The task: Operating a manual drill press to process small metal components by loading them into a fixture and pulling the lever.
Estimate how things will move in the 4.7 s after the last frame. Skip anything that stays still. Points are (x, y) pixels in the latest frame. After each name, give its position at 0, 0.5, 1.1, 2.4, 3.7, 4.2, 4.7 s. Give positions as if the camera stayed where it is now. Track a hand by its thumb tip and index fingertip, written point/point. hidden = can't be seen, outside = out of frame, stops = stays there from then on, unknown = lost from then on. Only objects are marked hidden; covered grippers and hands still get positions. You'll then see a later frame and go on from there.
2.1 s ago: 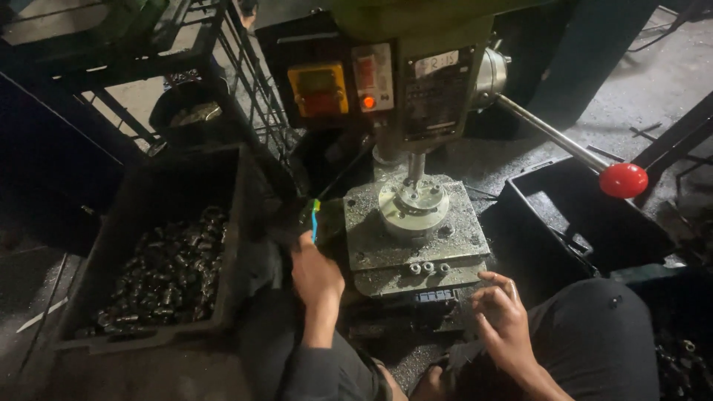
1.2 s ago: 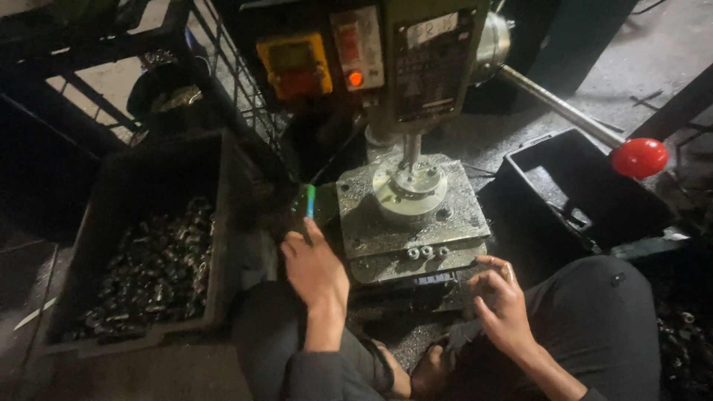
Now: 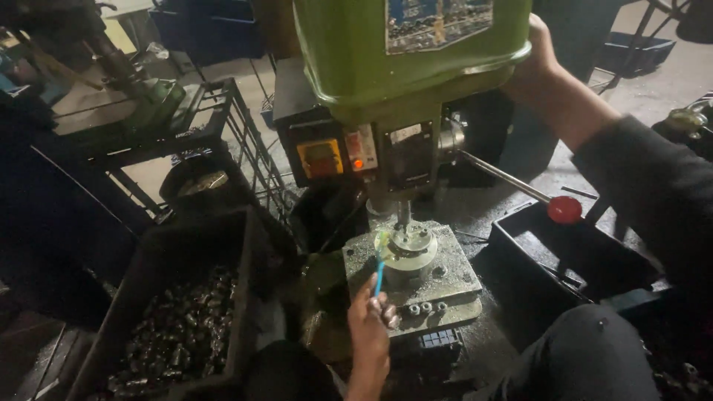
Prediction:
blue toothbrush: (380, 267) (399, 261) (324, 258) (324, 279) stops
drill press feed lever with red knob: (513, 183) (476, 178) (500, 151) (435, 166) stops
left hand: (374, 296)/(376, 275) (400, 291)/(395, 266) (339, 312)/(314, 272) (347, 288)/(316, 272) (357, 283)/(356, 272) (353, 281)/(353, 272) (354, 284)/(355, 278)
right hand: (528, 41)/(538, 28) (609, 97)/(596, 99) (542, 222)/(551, 211) (462, 308)/(432, 297) (452, 300)/(432, 303) (453, 304)/(432, 309) (454, 304)/(443, 313)

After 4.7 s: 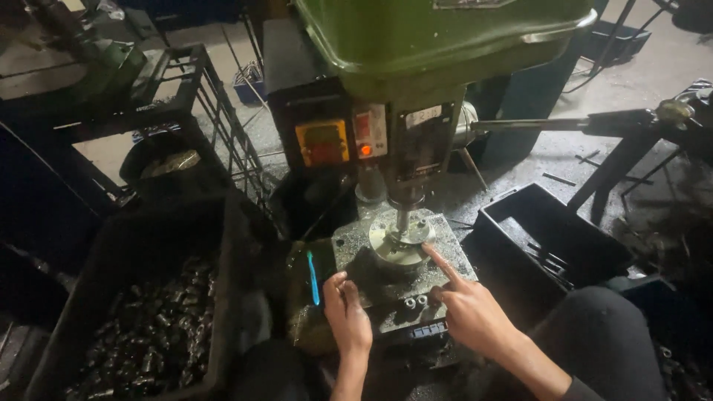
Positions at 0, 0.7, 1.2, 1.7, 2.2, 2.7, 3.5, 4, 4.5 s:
left hand: (348, 283)/(348, 275) (350, 284)/(352, 280) (350, 284)/(352, 279) (351, 282)/(353, 278) (351, 281)/(350, 277) (352, 282)/(352, 277) (343, 281)/(344, 276) (341, 284)/(342, 277) (370, 258)/(369, 242)
right hand: (456, 303)/(444, 313) (418, 285)/(421, 249) (428, 280)/(427, 250) (442, 265)/(450, 240) (426, 276)/(425, 252) (421, 241)/(419, 208) (379, 301)/(364, 242) (364, 294)/(359, 243) (433, 330)/(427, 306)

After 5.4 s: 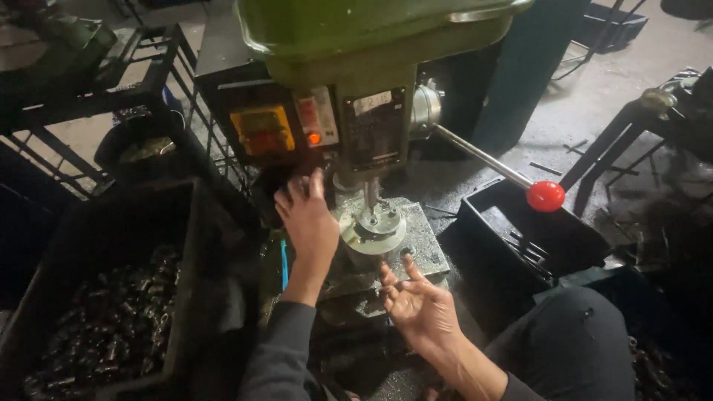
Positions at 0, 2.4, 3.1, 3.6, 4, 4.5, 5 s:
small metal component: hidden hidden hidden hidden hidden (324, 232) (366, 216)
left hand: (325, 205)/(321, 175) (405, 301)/(391, 288) (96, 343)/(105, 350) (70, 334)/(68, 348) (71, 340)/(69, 337) (340, 234)/(329, 222) (374, 221)/(353, 189)
right hand: (402, 288)/(405, 256) (418, 349)/(410, 331) (337, 295)/(326, 262) (482, 241)/(472, 238) (484, 249)/(489, 237) (478, 260)/(476, 247) (470, 260)/(465, 249)

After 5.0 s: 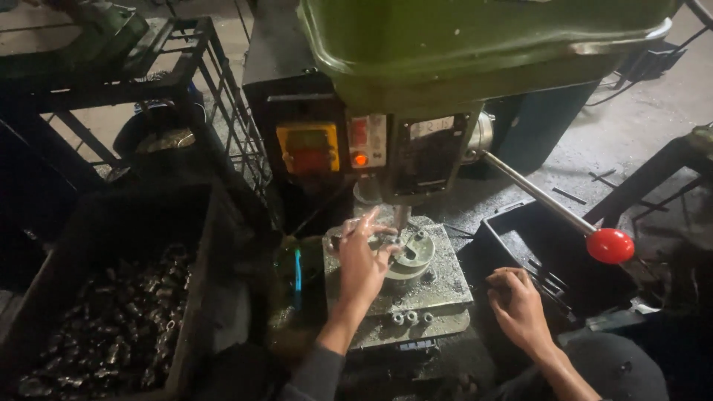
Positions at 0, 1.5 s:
left hand: (397, 244)/(377, 208) (322, 240)/(327, 220)
right hand: (493, 293)/(489, 280) (423, 320)/(411, 295)

